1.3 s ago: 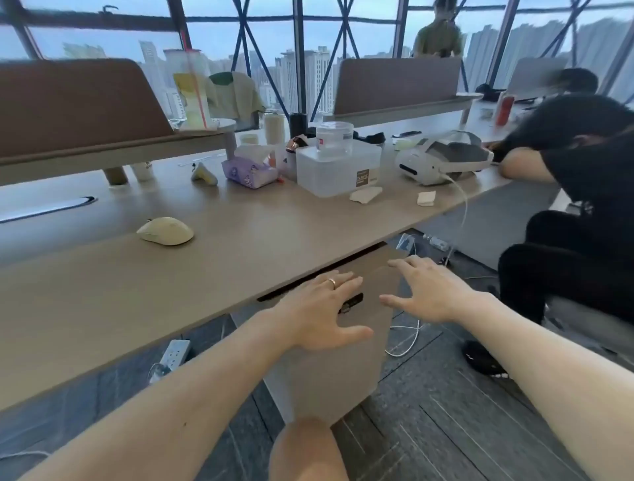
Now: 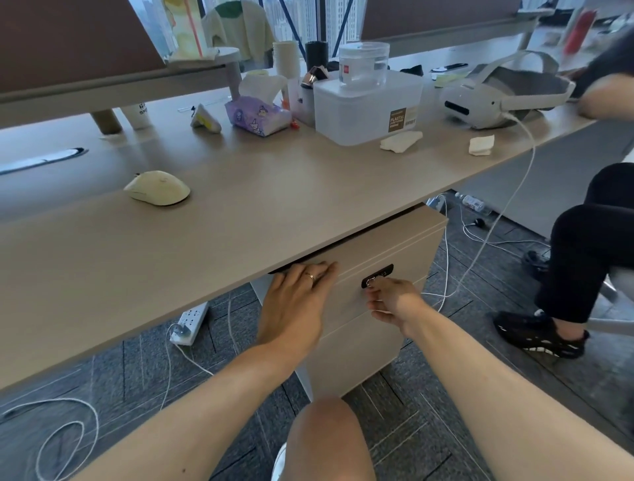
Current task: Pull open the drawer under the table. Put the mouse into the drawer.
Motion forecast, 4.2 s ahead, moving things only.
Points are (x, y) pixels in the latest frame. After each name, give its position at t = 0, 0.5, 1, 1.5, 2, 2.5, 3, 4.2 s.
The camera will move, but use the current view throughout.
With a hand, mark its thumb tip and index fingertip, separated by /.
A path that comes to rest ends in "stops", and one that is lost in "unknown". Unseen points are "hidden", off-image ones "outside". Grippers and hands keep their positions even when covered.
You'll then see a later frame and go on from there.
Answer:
light wood drawer with black lock: (371, 281) (375, 284) (420, 331) (479, 397) (485, 401) (457, 393) stops
cream computer mouse: (157, 187) (157, 187) (157, 187) (157, 187) (157, 187) (157, 187) (157, 187) (182, 178)
left hand: (303, 308)/(332, 261) (301, 308)/(335, 263) (336, 307)/(336, 259) (359, 357)/(336, 263) (360, 356)/(336, 263) (392, 330)/(373, 250) (144, 232)/(107, 200) (127, 230)/(103, 211)
right hand: (373, 281)/(367, 289) (376, 287)/(373, 293) (422, 333)/(417, 345) (483, 395)/(470, 405) (487, 398)/(475, 410) (515, 378)/(530, 395) (243, 224)/(260, 187) (174, 189)/(164, 173)

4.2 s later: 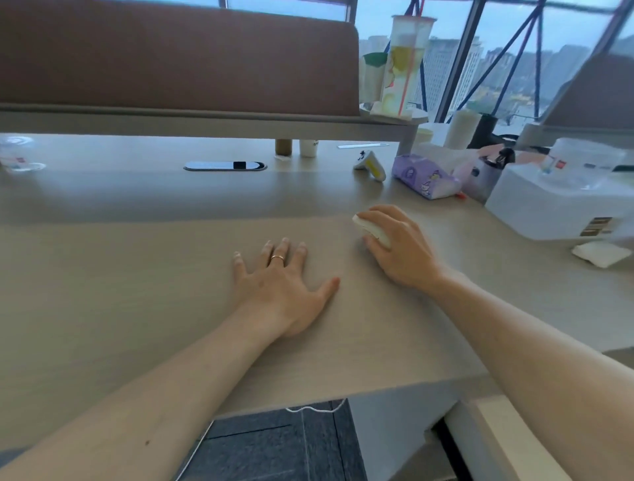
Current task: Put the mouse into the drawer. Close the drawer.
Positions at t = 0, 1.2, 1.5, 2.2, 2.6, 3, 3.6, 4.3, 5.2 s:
light wood drawer with black lock: (515, 441) (515, 441) (515, 441) (515, 441) (515, 441) (515, 441) (515, 441) outside (518, 431)
cream computer mouse: (376, 231) outside outside (567, 466) (571, 476) outside (583, 476) outside outside
left hand: (335, 273)/(302, 241) outside/(562, 416) outside/(560, 423) outside/(562, 426) outside/(559, 430) outside/(558, 428) outside/(558, 428) outside/(529, 381) outside/(529, 396)
right hand: (369, 241)/(362, 221) outside (623, 458)/(614, 412) outside/(541, 440) outside/(548, 427) outside/(553, 439) outside/(557, 429) outside (631, 442)/(623, 441)

